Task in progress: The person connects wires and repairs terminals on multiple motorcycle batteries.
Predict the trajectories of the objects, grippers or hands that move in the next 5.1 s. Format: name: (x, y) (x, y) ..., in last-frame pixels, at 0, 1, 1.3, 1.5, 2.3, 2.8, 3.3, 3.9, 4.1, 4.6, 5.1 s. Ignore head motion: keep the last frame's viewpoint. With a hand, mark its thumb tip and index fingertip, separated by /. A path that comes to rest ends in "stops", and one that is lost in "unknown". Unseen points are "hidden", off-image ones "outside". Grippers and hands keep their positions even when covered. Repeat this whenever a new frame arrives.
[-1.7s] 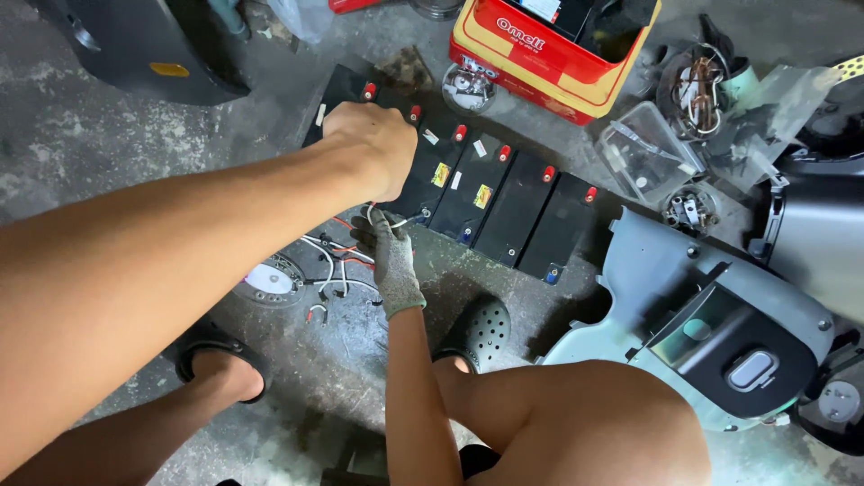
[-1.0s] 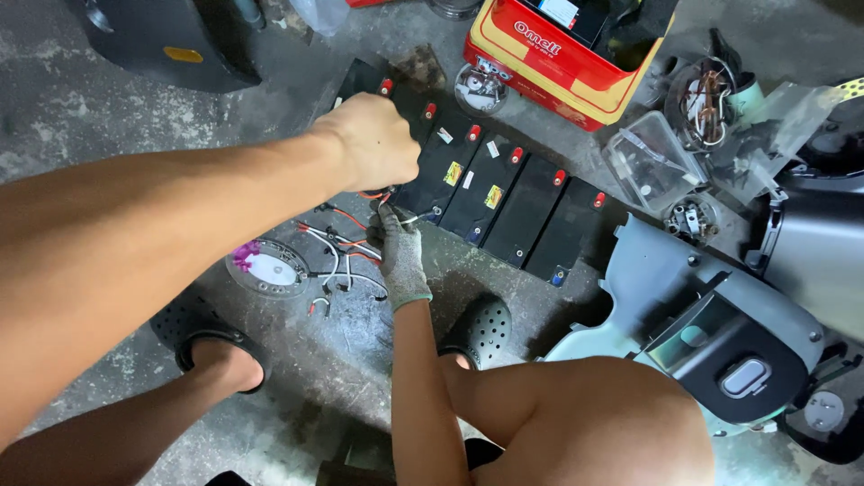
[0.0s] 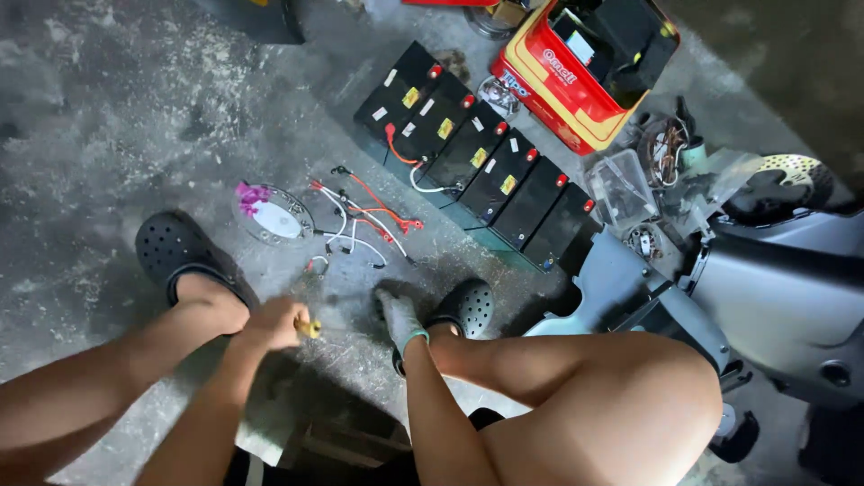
yellow and black screwdriver: (312, 328) (458, 144) hidden hidden hidden hidden hidden hidden hidden hidden hidden
short white jumper wire: (421, 188) (445, 192) (447, 194) (444, 195) (435, 191) (443, 191) (444, 186) (455, 187) (459, 185) stops
left hand: (299, 338)/(303, 324) (444, 153)/(439, 139) (459, 150)/(454, 133) (465, 144)/(472, 137) (461, 142)/(469, 137) (460, 139)/(466, 114) (469, 125)/(486, 107) (491, 114)/(474, 89) (478, 109)/(468, 100) (488, 114)/(485, 106) (485, 116)/(497, 93)
right hand: (376, 289)/(375, 298) (432, 170)/(423, 178) (432, 172)/(425, 178) (423, 180)/(424, 183) (419, 171)/(411, 176) (429, 168)/(423, 179) (437, 193)/(434, 193) (438, 178)/(428, 182) (441, 180)/(430, 184) (422, 169)/(414, 175) (416, 164)/(412, 164)

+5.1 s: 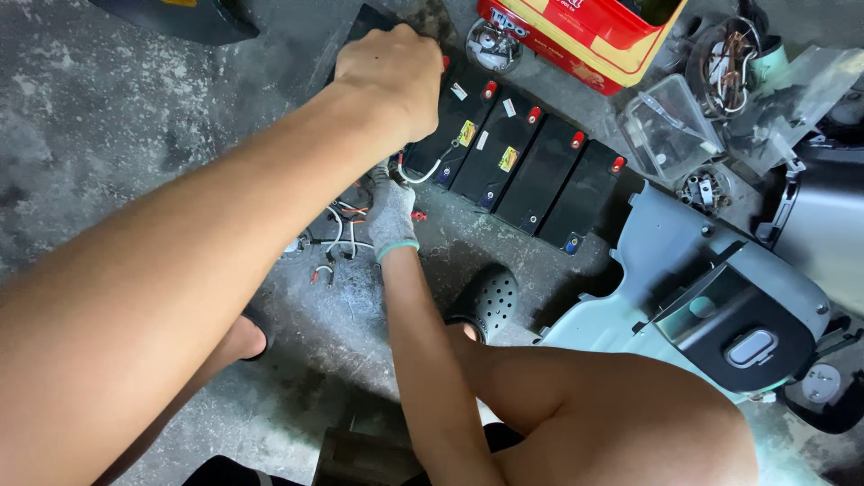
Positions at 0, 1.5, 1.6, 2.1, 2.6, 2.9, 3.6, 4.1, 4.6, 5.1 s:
yellow and black screwdriver: hidden (396, 155) (353, 180) (142, 299) (67, 395) (94, 406) (124, 311) (396, 167) (442, 166) (445, 181)
short white jumper wire: (419, 180) (419, 180) (419, 180) (419, 180) (419, 180) (419, 180) (419, 180) (419, 180) (468, 163) (471, 181)
left hand: (406, 105)/(418, 71) (379, 137)/(383, 128) (384, 123)/(390, 108) (110, 350)/(105, 340) (40, 446)/(24, 425) (57, 469)/(55, 432) (90, 358)/(71, 335) (416, 182)/(415, 180) (463, 169)/(450, 174) (472, 181)/(442, 178)
right hand: (378, 157)/(375, 157) (384, 171)/(390, 178) (383, 185)/(384, 181) (314, 259)/(314, 239) (305, 230)/(317, 224) (326, 229)/(336, 226) (346, 282)/(343, 270) (546, 234)/(544, 210) (545, 125)/(551, 103) (542, 147)/(553, 128)

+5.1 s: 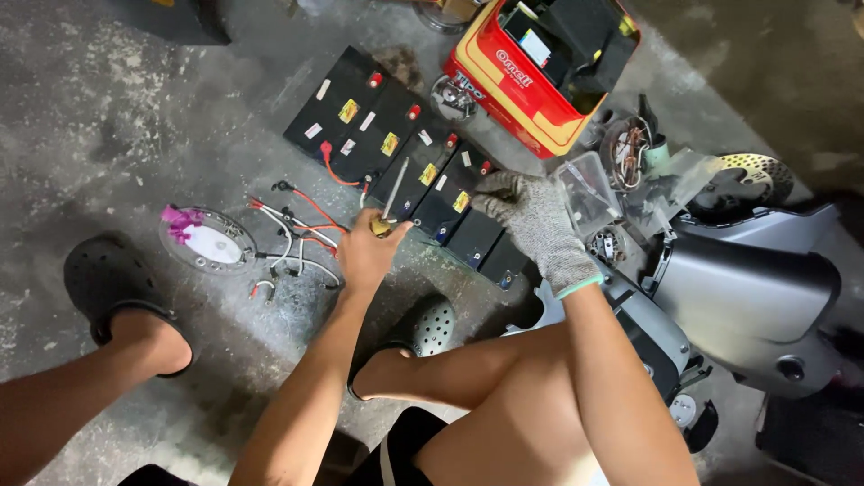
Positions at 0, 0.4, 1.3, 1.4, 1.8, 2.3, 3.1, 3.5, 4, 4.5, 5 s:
yellow and black screwdriver: (383, 221) (384, 223) (363, 217) (362, 219) (363, 218) (365, 217) (363, 218) (362, 218) (359, 218) (307, 330) (295, 350)
short white jumper wire: (406, 224) (408, 225) (399, 215) (399, 215) (400, 216) hidden hidden hidden (395, 215) (376, 220) (353, 216)
left hand: (408, 225)/(380, 218) (410, 226)/(382, 220) (405, 216)/(379, 225) (405, 216)/(380, 223) (404, 216)/(380, 224) (407, 216)/(380, 226) (403, 215)/(379, 227) (401, 217)/(378, 225) (400, 215)/(383, 217) (332, 324)/(328, 326) (315, 353)/(300, 356)
right hand: (474, 206)/(483, 191) (465, 204)/(473, 191) (418, 214)/(414, 205) (417, 213)/(413, 204) (412, 217)/(416, 200) (416, 214)/(414, 205) (414, 211)/(421, 201) (418, 213)/(423, 203) (419, 214)/(420, 199) (415, 214)/(414, 195) (406, 241)/(413, 217)

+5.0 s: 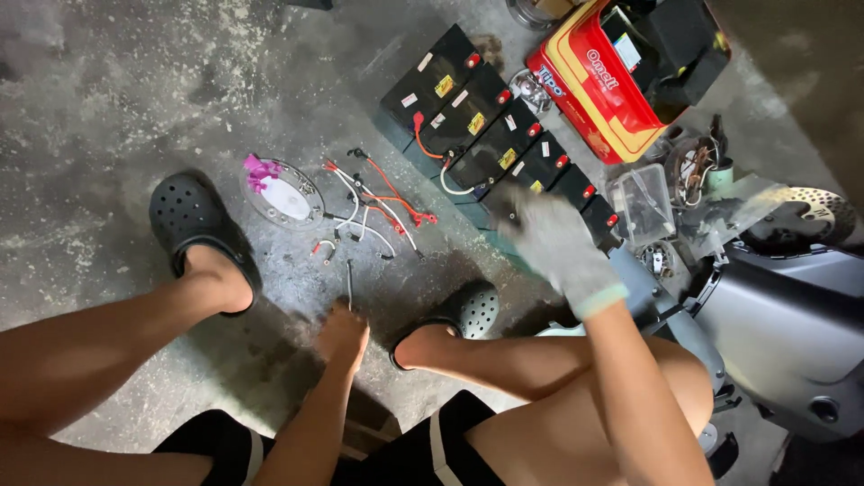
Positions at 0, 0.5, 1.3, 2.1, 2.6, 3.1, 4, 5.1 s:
yellow and black screwdriver: (351, 308) (342, 346) stops
short red jumper wire: (385, 216) (381, 205) (407, 214) (448, 246) (462, 235) (484, 211) (473, 193) (441, 204)
left hand: (356, 316)/(341, 316) (381, 226)/(388, 214) (396, 220)/(405, 205) (427, 237)/(426, 229) (463, 230)/(462, 225) (469, 193)/(470, 171) (479, 196)/(475, 187) (451, 213)/(445, 204)
right hand: (492, 222)/(500, 200) (508, 281)/(509, 256) (520, 291)/(526, 272) (473, 245)/(468, 239) (463, 255)/(471, 234) (480, 223)/(482, 218) (469, 205)/(460, 204) (442, 222)/(444, 210)

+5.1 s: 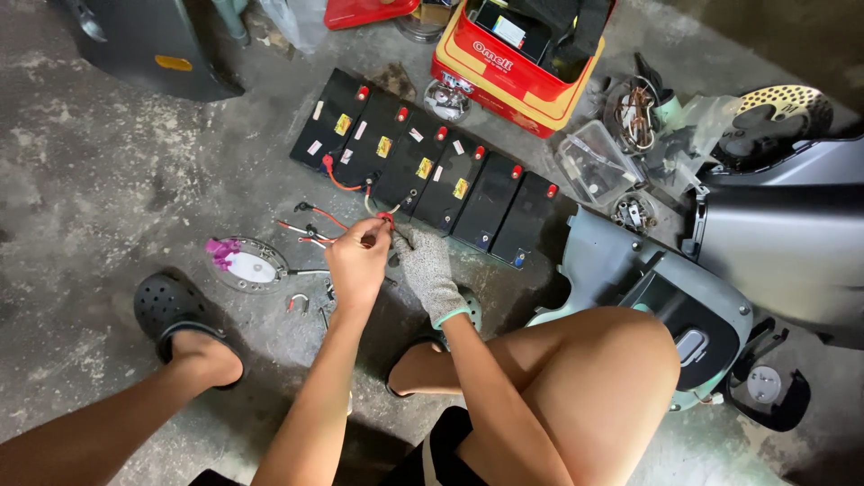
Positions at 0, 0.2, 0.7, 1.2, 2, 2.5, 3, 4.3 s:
yellow and black screwdriver: (350, 401) (350, 401) (350, 401) (350, 401) (350, 401) (350, 401) (350, 401) (329, 282)
short red jumper wire: (383, 221) (378, 227) (376, 232) (418, 205) (421, 199) (414, 195) (406, 185) (419, 190)
left hand: (385, 225)/(380, 219) (381, 230)/(376, 223) (380, 226)/(371, 223) (403, 207)/(398, 192) (400, 204)/(400, 196) (399, 208)/(401, 201) (395, 199)/(393, 193) (327, 310)/(311, 286)
right hand: (395, 236)/(396, 226) (392, 239)/(394, 230) (393, 240)/(391, 231) (422, 214)/(419, 223) (430, 201)/(432, 225) (422, 198)/(425, 215) (412, 186)/(417, 208) (411, 194)/(428, 211)

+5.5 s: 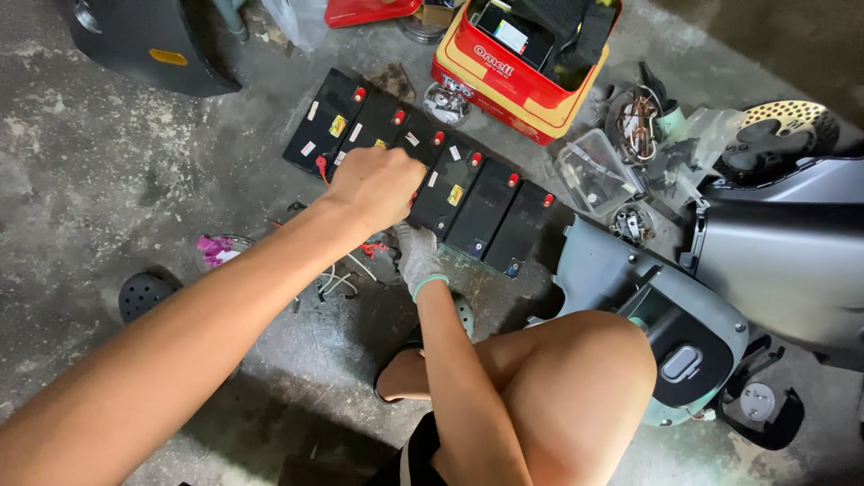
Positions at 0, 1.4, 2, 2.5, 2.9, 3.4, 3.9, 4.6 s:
left hand: (392, 202)/(394, 191) (404, 174)/(405, 145) (408, 167)/(418, 159) (433, 154)/(437, 151) (431, 147)/(431, 143) (412, 144)/(415, 144) (397, 154)/(400, 153) (391, 152)/(390, 149)
right hand: (392, 216)/(390, 223) (382, 206)/(391, 209) (397, 215)/(408, 218) (428, 208)/(434, 206) (419, 201)/(426, 197) (409, 212)/(419, 204) (407, 211)/(418, 204) (411, 211)/(418, 195)

